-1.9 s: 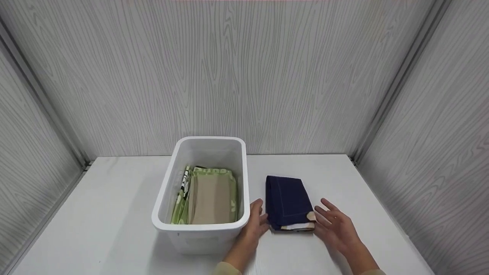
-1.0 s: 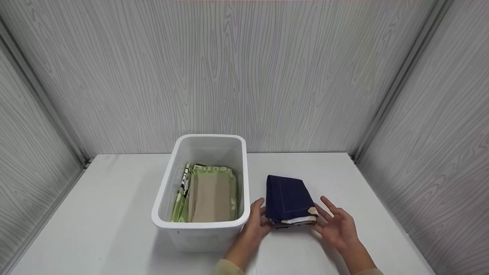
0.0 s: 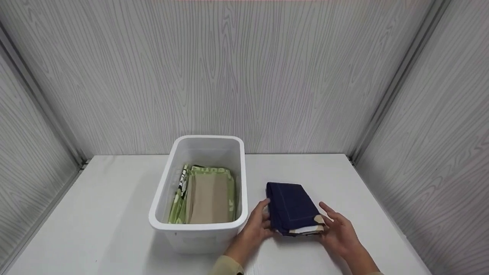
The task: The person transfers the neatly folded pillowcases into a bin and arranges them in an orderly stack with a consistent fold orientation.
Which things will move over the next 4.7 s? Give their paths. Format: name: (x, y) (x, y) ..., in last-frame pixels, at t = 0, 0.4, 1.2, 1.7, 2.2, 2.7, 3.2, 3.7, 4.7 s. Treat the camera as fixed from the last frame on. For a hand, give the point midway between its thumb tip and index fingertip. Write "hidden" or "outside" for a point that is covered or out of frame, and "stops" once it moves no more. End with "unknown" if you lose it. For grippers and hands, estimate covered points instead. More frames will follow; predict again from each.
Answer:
folded navy blue pillowcase stack: (293, 208) (293, 208) (293, 211) (293, 214) (294, 217) (294, 218) (295, 217) (297, 213) (305, 206)
left hand: (268, 201) (269, 198) (271, 198) (274, 197) (273, 196) (274, 197) (276, 204) (277, 201) (284, 191)
right hand: (319, 203) (319, 203) (317, 201) (316, 200) (314, 200) (308, 207) (310, 209) (311, 207) (319, 200)

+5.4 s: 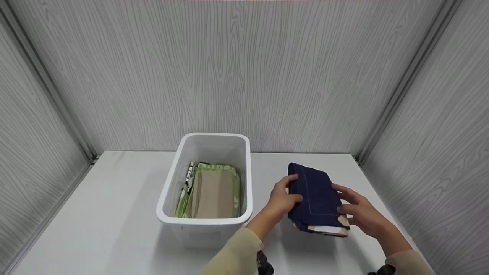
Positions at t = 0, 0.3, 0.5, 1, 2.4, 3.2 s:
folded navy blue pillowcase stack: (316, 199) (318, 195) (317, 193) (313, 188) (287, 179) (270, 178)
left hand: (296, 183) (297, 179) (296, 177) (292, 171) (266, 163) (247, 162)
right hand: (330, 193) (332, 190) (332, 188) (328, 184) (304, 174) (288, 170)

